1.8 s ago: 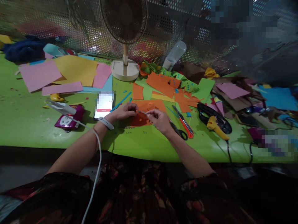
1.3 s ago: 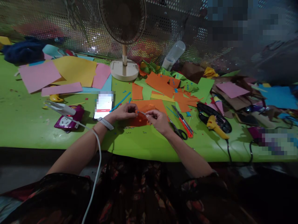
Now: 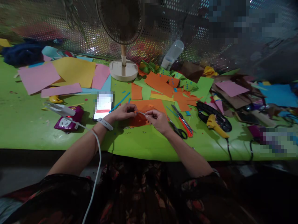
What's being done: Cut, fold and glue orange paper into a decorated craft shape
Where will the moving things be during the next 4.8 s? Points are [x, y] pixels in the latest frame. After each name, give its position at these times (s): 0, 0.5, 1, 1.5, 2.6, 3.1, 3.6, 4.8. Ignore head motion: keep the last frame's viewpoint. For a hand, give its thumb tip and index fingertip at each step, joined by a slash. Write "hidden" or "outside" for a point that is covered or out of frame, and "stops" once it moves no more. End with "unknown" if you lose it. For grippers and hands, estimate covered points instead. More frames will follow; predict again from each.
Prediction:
metal tweezers: [145, 114] [145, 115] [145, 116] [145, 115] [148, 111] [157, 105] [164, 115] [164, 115]
folded orange paper craft piece: [140, 115] [140, 115] [140, 115] [140, 115] [142, 114] [142, 112] [147, 113] hidden
left hand: [137, 116]/[136, 115] [137, 116]/[135, 115] [137, 117]/[136, 115] [138, 116]/[136, 114] [140, 112]/[135, 116] [138, 107]/[134, 113] [139, 119]/[135, 114] unknown
right hand: [145, 116]/[144, 115] [143, 116]/[145, 117] [144, 117]/[145, 118] [144, 117]/[146, 118] [148, 112]/[149, 114] [156, 106]/[157, 107] [173, 117]/[172, 111] [218, 129]/[219, 123]

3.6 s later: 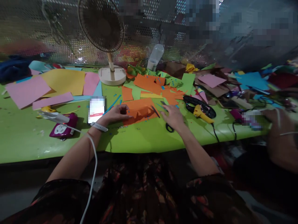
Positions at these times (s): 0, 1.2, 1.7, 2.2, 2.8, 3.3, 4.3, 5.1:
yellow hot glue gun: [199, 113] [202, 112] [200, 102] [147, 106] stops
right hand: [163, 112]/[162, 107] [204, 117]/[204, 112] [193, 109]/[198, 105] [146, 114]/[146, 112] [144, 116]/[145, 111] [144, 116]/[145, 113] [144, 116]/[145, 111] [145, 115]/[146, 111]

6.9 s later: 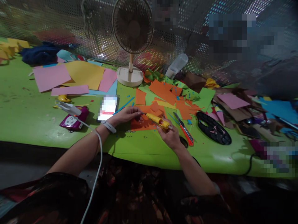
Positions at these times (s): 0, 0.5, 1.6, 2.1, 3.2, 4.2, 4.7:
yellow hot glue gun: [158, 121] [157, 121] [164, 118] [168, 121] [164, 119] [163, 115] [161, 118]
folded orange paper craft piece: [146, 117] [146, 118] [148, 117] [147, 119] [146, 117] [145, 109] [147, 110]
left hand: [143, 114]/[142, 117] [144, 114]/[143, 117] [143, 115]/[141, 118] [143, 120]/[138, 121] [139, 110]/[142, 112] [141, 107]/[139, 98] [144, 109]/[142, 99]
right hand: [158, 127]/[158, 120] [157, 127]/[157, 120] [160, 125]/[162, 119] [162, 127]/[164, 122] [158, 127]/[160, 124] [156, 120]/[156, 116] [155, 120]/[157, 120]

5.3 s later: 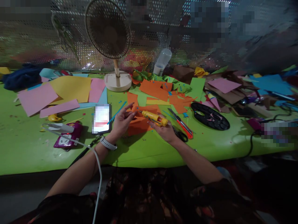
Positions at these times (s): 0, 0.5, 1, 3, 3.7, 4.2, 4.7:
yellow hot glue gun: [156, 118] [155, 118] [155, 118] [154, 120] [207, 118] [208, 121] [208, 121]
folded orange paper craft piece: [141, 113] [141, 113] [141, 113] [142, 113] [141, 110] stops
left hand: [137, 113]/[134, 103] [137, 114]/[134, 103] [137, 114]/[134, 102] [137, 115]/[132, 101] [133, 111]/[128, 101] [131, 110]/[126, 100] [131, 110]/[126, 100]
right hand: [149, 123]/[152, 121] [149, 123]/[152, 121] [149, 123]/[152, 121] [149, 123]/[154, 123] [203, 122]/[209, 113] [181, 121]/[183, 121] [164, 113]/[166, 114]

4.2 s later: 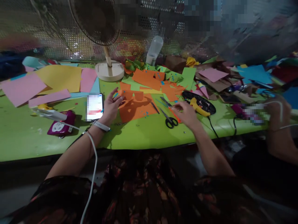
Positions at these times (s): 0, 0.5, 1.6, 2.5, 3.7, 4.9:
metal tweezers: [155, 108] [158, 103] [158, 103] [152, 112] [151, 111] [145, 100]
folded orange paper craft piece: [132, 96] [132, 97] [133, 98] [133, 98] [133, 98] [136, 102]
left hand: [124, 98]/[118, 88] [124, 98]/[118, 88] [124, 98]/[119, 90] [125, 99]/[120, 90] [125, 99]/[120, 91] [134, 105]/[130, 97]
right hand: [172, 107]/[173, 108] [155, 101]/[158, 102] [153, 103]/[151, 104] [147, 112]/[146, 114] [148, 112]/[145, 112] [142, 99]/[141, 92]

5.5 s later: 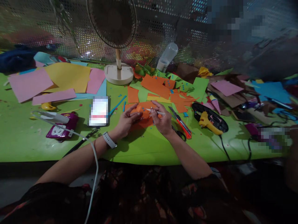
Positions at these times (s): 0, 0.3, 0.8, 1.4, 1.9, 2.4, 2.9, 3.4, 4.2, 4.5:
left hand: [141, 113]/[139, 105] [141, 113]/[138, 105] [142, 113]/[139, 105] [142, 113]/[139, 105] [143, 114]/[139, 105] [142, 113]/[140, 105] [143, 114]/[141, 105] [143, 114]/[141, 104] [144, 115]/[139, 101] [132, 103]/[133, 109]

